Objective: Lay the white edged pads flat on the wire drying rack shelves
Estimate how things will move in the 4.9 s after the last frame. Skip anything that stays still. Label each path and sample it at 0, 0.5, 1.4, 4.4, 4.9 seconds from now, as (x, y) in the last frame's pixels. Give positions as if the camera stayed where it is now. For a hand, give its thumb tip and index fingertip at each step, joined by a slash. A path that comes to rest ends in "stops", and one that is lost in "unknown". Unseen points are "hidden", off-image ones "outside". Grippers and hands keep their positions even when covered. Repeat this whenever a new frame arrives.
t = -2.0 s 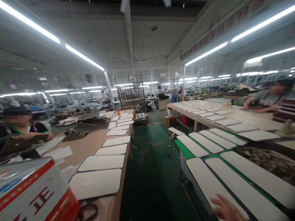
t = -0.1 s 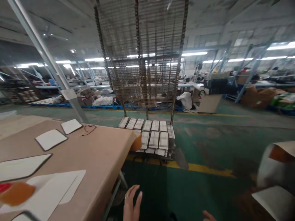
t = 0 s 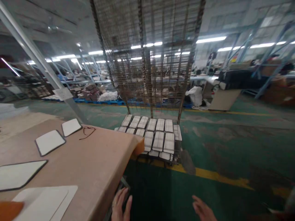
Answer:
wire rack shelf: (148, 133) (148, 133) (151, 133) (150, 94) (152, 102)
white pad with dark edging: (122, 130) (122, 130) (122, 130) hidden (148, 139)
left hand: (129, 197)/(127, 189) (133, 130)/(131, 130) (133, 132)/(132, 130) unknown
right hand: (194, 201)/(189, 198) (168, 147)/(167, 146) (156, 148)/(156, 148) (161, 96)/(161, 93) (170, 110)/(174, 108)

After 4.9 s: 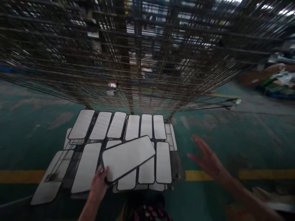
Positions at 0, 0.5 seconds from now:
white pad with dark edging: (129, 158) (184, 202)
left hand: (111, 167)/(108, 165) (164, 201)/(163, 193)
right hand: (190, 155)/(194, 138) (202, 200)/(202, 191)

